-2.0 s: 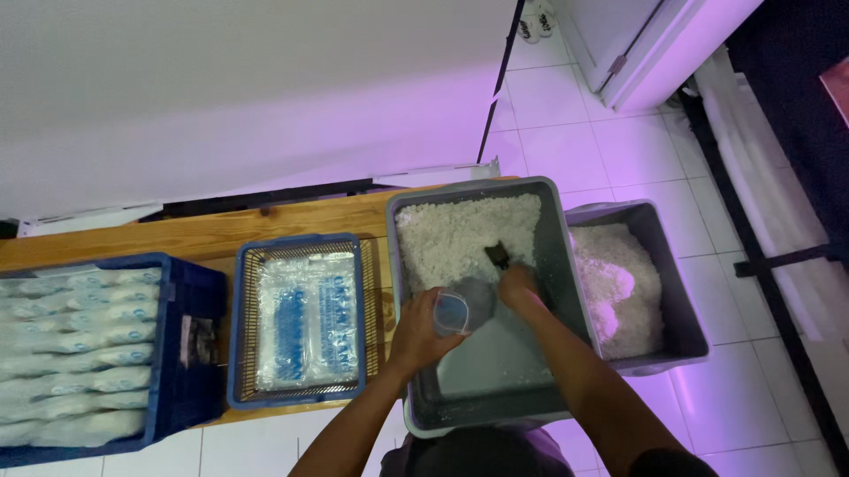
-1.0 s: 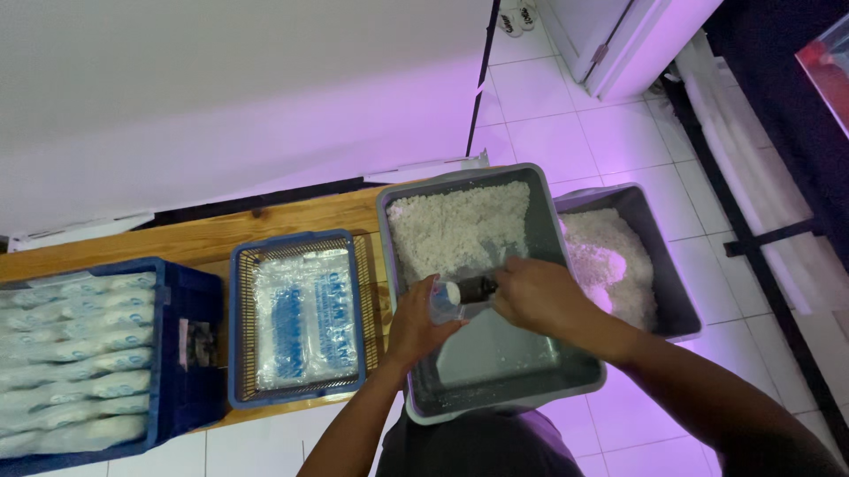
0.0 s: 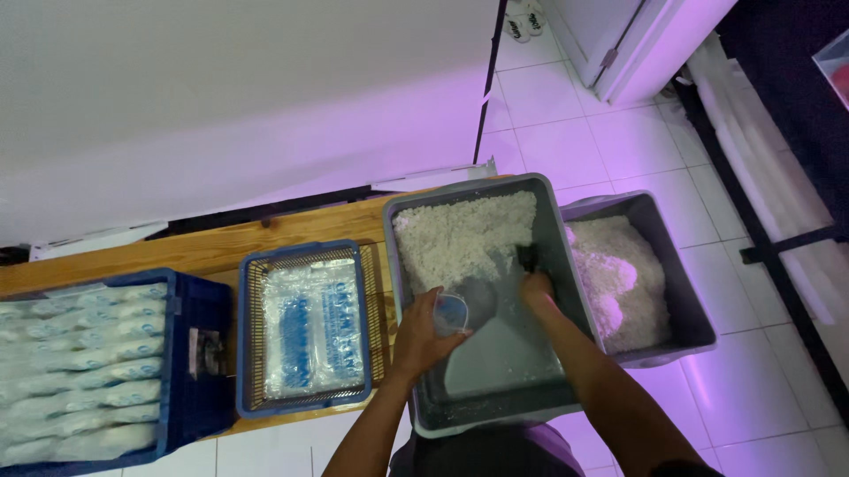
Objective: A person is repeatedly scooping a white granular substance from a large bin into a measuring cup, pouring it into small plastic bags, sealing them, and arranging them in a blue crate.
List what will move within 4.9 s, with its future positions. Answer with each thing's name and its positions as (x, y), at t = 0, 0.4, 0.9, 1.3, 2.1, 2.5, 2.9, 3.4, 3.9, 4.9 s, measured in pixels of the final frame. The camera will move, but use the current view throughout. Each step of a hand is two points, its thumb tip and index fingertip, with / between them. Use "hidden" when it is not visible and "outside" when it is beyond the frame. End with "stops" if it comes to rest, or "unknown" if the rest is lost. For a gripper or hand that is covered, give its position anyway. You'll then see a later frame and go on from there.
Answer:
black scoop: (528, 260) (525, 253) (519, 284) (469, 299) (502, 289) (493, 256) (514, 272) (469, 301) (517, 284) (521, 270)
right hand: (528, 281)/(531, 283) (527, 269)/(528, 271) (551, 292)/(545, 282) (487, 307)/(491, 297) (506, 313)/(513, 316) (498, 268)/(500, 277) (537, 281)/(535, 272) (488, 306)/(498, 301) (529, 302)/(534, 304) (540, 287)/(542, 289)

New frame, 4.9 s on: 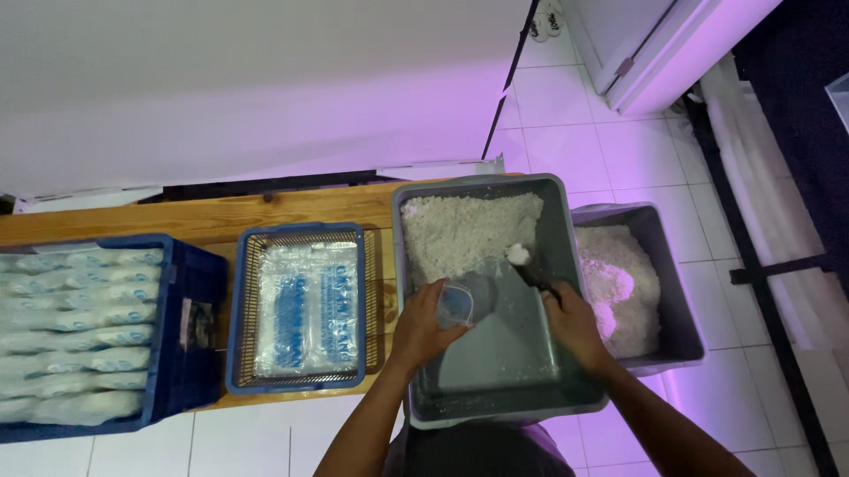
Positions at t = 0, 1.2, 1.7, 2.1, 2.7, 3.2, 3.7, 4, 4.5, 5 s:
black scoop: (528, 272) (519, 303) (511, 244) (527, 269) (475, 291) (524, 290) (525, 240) (530, 255) (508, 284) (491, 287)
right hand: (546, 290)/(546, 292) (524, 321)/(529, 329) (513, 259)/(514, 258) (543, 287)/(544, 285) (499, 299)/(503, 292) (531, 307)/(533, 313) (523, 253)/(522, 258) (535, 277)/(531, 279) (532, 292)/(536, 289) (518, 302)/(521, 287)

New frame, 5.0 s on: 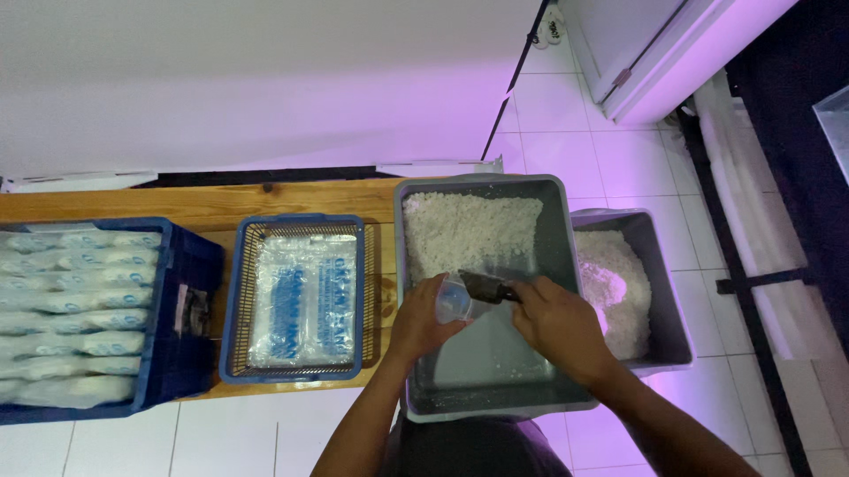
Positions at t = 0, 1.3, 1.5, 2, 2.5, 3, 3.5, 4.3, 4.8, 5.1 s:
black scoop: (488, 289) (523, 271) (501, 286) (487, 290) (519, 268) (519, 250) (503, 292) (508, 301) (505, 244) (516, 262)
right hand: (515, 305)/(518, 290) (547, 282)/(545, 274) (525, 291)/(533, 292) (516, 304)/(518, 294) (519, 281)/(511, 291) (523, 265)/(522, 268) (530, 307)/(529, 294) (517, 318)/(513, 327) (508, 256)/(501, 266) (523, 281)/(523, 289)

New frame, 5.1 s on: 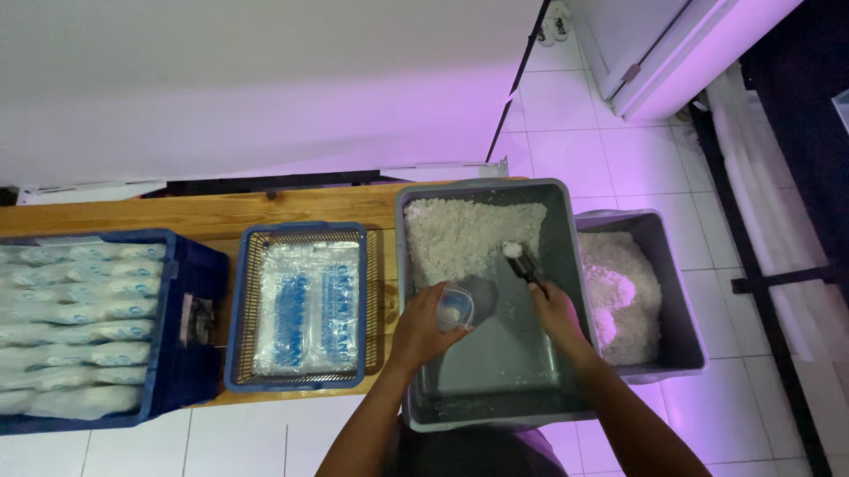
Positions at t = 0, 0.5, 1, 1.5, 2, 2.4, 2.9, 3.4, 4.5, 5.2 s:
black scoop: (521, 266) (488, 303) (509, 286) (483, 255) (507, 265) (491, 298) (497, 290) (531, 251) (490, 300) (514, 292)
right hand: (529, 287)/(530, 294) (512, 313)/(516, 302) (530, 316)/(537, 303) (490, 268)/(487, 275) (522, 280)/(522, 284) (518, 303)/(523, 296) (521, 311)/(527, 306) (532, 265)/(534, 275) (510, 308)/(515, 298) (518, 308)/(520, 311)

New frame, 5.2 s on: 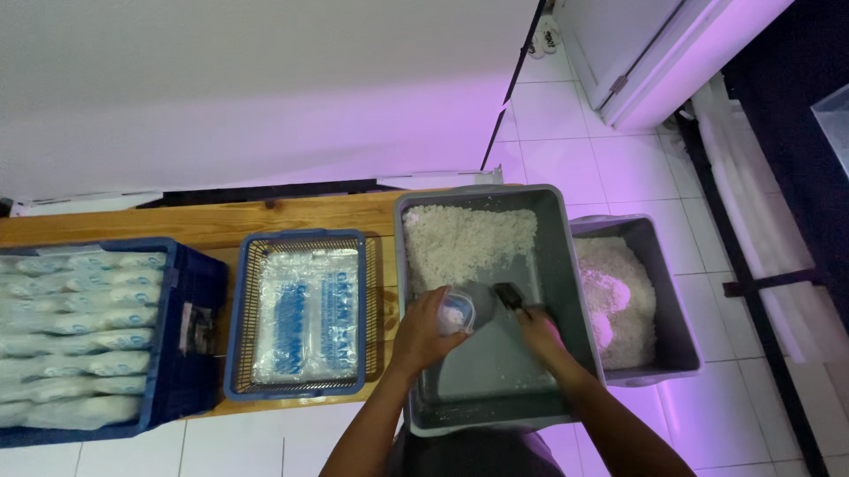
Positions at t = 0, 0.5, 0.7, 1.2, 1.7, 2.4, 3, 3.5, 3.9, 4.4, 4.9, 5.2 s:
black scoop: (509, 298) (498, 255) (509, 259) (500, 304) (493, 296) (506, 245) (529, 265) (486, 312) (461, 315) (446, 322) (523, 285) (521, 278)
right hand: (514, 314)/(516, 318) (505, 265)/(503, 273) (518, 281)/(515, 282) (525, 316)/(527, 308) (515, 321)/(524, 316) (505, 259)/(512, 264) (538, 288)/(531, 294) (504, 322)/(516, 322) (483, 318)/(486, 322) (463, 322)/(470, 336) (539, 311)/(541, 294) (526, 314)/(534, 290)

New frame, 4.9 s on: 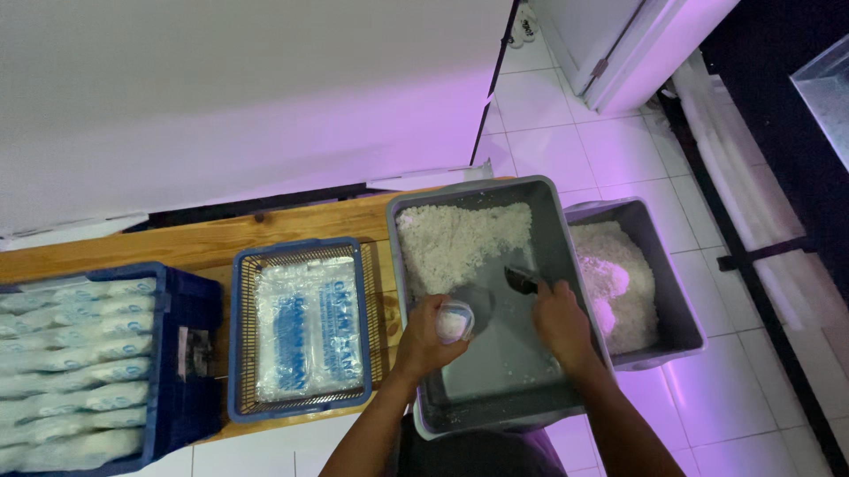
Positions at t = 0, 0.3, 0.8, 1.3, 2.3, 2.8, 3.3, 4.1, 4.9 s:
black scoop: (523, 281) (519, 273) (558, 305) stops
small clear plastic bag with blue print: (454, 322) (452, 320) (451, 315) (479, 327) (500, 343) (502, 350) stops
left hand: (467, 340)/(447, 303) (465, 340)/(442, 299) (466, 335)/(439, 286) (484, 353)/(464, 309) (470, 350)/(478, 354) (478, 360)/(484, 354) (478, 356)/(483, 343) (492, 348)/(488, 352) (495, 350)/(495, 351)
right hand: (540, 305)/(541, 287) (527, 308)/(532, 283) (459, 327)/(471, 335) (471, 356)/(480, 334) (518, 345)/(521, 343) (528, 344)/(518, 345) (528, 345)/(523, 336) (512, 342)/(514, 351) (513, 338)/(512, 350)

